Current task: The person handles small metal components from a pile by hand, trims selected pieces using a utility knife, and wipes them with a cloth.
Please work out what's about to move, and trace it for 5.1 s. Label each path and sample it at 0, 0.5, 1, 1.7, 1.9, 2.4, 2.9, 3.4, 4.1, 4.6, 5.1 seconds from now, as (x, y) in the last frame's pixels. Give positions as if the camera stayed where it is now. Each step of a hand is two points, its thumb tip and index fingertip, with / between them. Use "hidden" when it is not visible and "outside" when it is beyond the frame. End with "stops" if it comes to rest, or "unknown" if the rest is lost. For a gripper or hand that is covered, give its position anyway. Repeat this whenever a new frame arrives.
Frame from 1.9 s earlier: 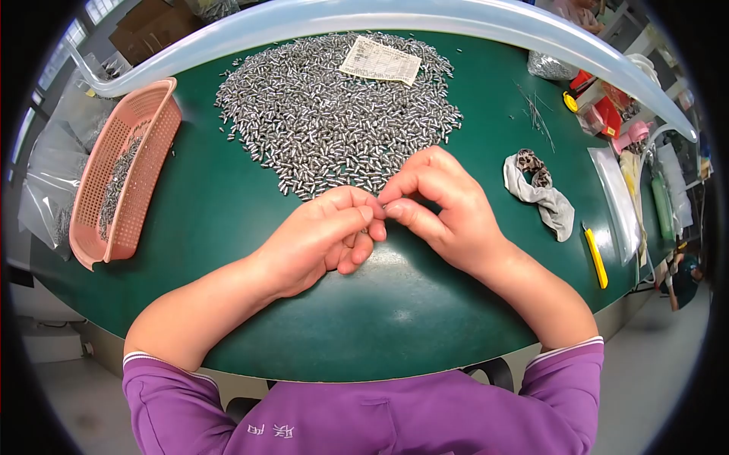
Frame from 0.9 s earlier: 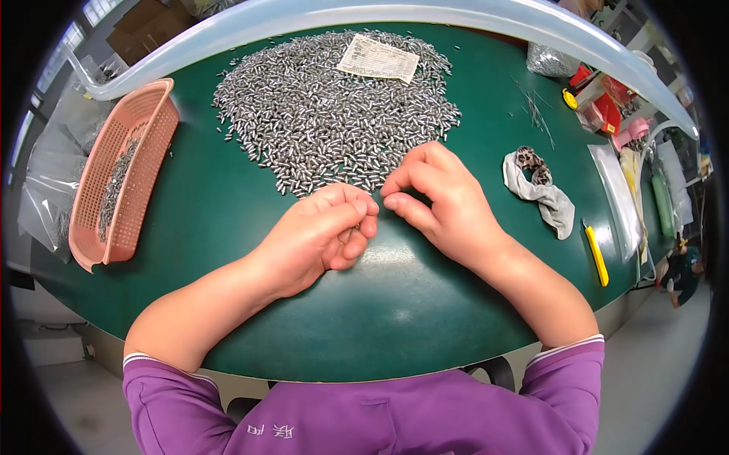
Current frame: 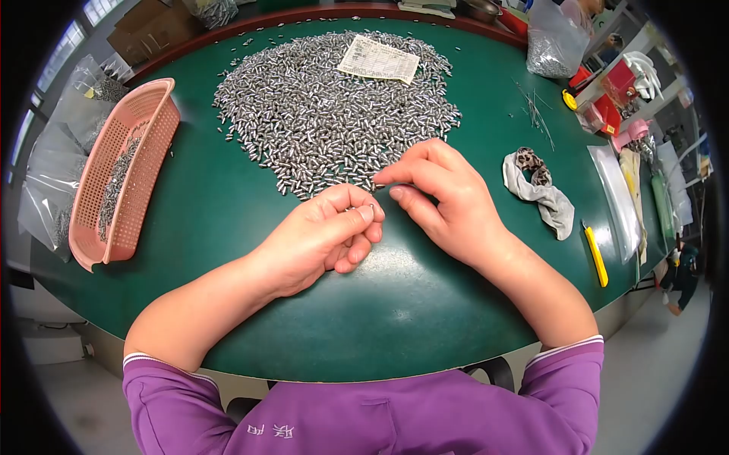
handful of small metal components: (355, 222) (352, 225) (355, 226) (347, 237) (351, 214) (352, 226) (352, 213) (352, 228) (351, 212) (354, 227) (347, 235)
left hand: (372, 207)/(378, 214) (356, 192)/(373, 206) (367, 202)/(373, 209) (361, 210)/(374, 209) (373, 208)/(377, 214) (358, 193)/(376, 209) (376, 215)/(382, 206) (360, 200)/(377, 208) (372, 210)/(378, 210) (363, 197)/(376, 211) (367, 207)/(376, 208)
right hand: (394, 200)/(384, 186) (398, 201)/(397, 190) (395, 194)/(388, 182) (397, 199)/(400, 190) (384, 214)/(381, 203) (443, 174)/(442, 165) (384, 209)/(379, 205) (404, 190)/(401, 179) (392, 204)/(390, 194) (401, 200)/(391, 188) (391, 199)/(393, 187)

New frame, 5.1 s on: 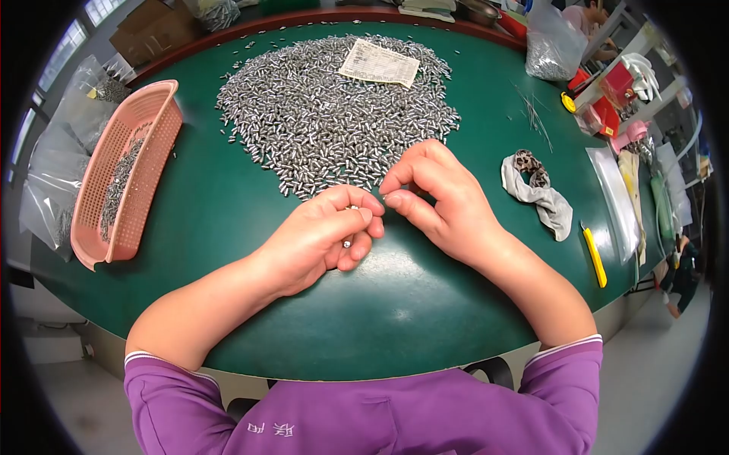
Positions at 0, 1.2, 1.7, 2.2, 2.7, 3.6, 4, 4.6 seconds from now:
handful of small metal components: (349, 235) (352, 236) (349, 213) (353, 234) (353, 228) (354, 229) (353, 231) (348, 225)
right hand: (392, 200)/(394, 189) (402, 196)/(404, 186) (386, 204)/(384, 198) (402, 189)/(389, 177) (399, 197)/(398, 187) (409, 187)/(402, 174) (406, 193)/(403, 182) (389, 198)/(383, 188)

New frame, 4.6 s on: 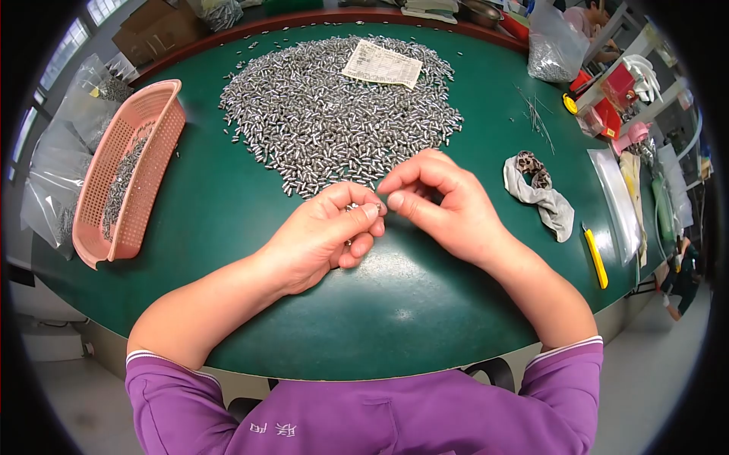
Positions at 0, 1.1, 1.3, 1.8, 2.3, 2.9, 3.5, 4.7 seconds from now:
right hand: (393, 199)/(387, 188) (427, 183)/(424, 173) (407, 195)/(407, 185) (407, 185)/(402, 175) (411, 188)/(411, 182) (400, 215)/(403, 207) (398, 218)/(389, 204) (397, 214)/(400, 204)

